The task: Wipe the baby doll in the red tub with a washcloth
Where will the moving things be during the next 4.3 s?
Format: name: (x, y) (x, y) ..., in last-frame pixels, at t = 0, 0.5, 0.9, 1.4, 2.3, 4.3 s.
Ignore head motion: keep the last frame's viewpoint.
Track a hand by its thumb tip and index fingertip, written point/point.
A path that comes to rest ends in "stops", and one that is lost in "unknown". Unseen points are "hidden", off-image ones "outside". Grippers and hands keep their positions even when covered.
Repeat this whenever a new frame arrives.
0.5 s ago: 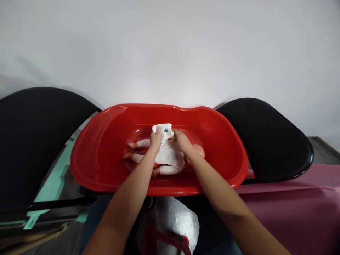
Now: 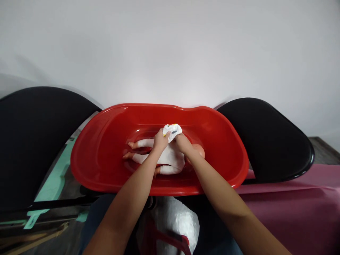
white patterned washcloth: (172, 131) (165, 130) (168, 131) (173, 130) (170, 130) (169, 130)
left hand: (169, 131)/(167, 126) (161, 130)/(157, 124) (171, 134)/(167, 129) (166, 126)/(169, 125) (168, 131)/(166, 129) (168, 132)/(166, 131)

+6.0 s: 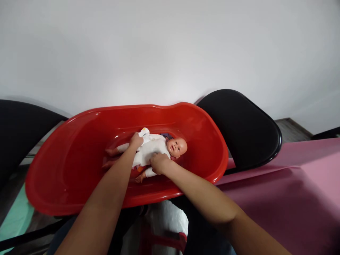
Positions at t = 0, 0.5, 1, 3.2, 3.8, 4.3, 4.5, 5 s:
white patterned washcloth: (144, 135) (120, 138) (85, 142) (110, 149) (116, 149) (113, 147) (112, 147) (112, 145)

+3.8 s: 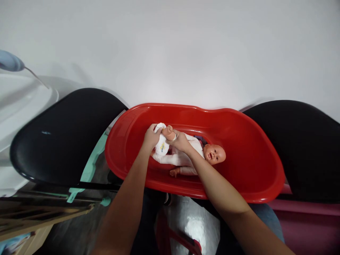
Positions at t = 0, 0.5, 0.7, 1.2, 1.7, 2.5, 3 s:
white patterned washcloth: (161, 141) (160, 139) (159, 139) (159, 137) (160, 137) (168, 133) (170, 133)
left hand: (161, 128)/(161, 127) (158, 126)/(156, 134) (155, 124)/(154, 131) (155, 123)/(156, 127) (159, 133)/(162, 129) (165, 131)/(169, 121) (172, 135)/(171, 125)

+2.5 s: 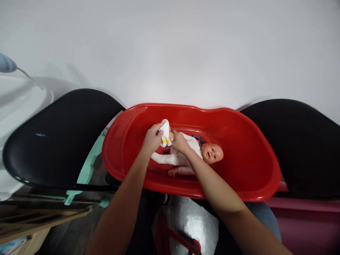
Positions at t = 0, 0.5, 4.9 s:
left hand: (162, 131)/(167, 121) (169, 135)/(168, 125) (163, 124)/(166, 124)

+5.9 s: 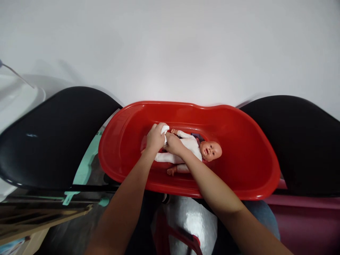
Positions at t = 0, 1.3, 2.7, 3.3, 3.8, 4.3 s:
white patterned washcloth: (165, 132) (163, 131) (148, 143) (138, 130) (156, 137) (157, 132)
left hand: (162, 131)/(166, 126) (164, 128)/(161, 123) (148, 133)/(146, 131) (132, 122)/(134, 119) (145, 125)/(148, 122) (161, 129)/(156, 127)

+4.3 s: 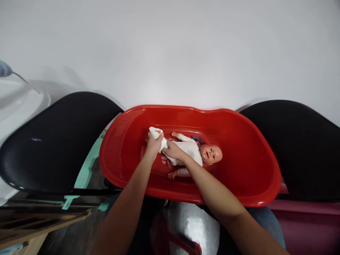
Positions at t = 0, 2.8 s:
left hand: (162, 133)/(156, 130) (165, 132)/(165, 129)
right hand: (175, 166)/(169, 148) (160, 147)/(163, 145)

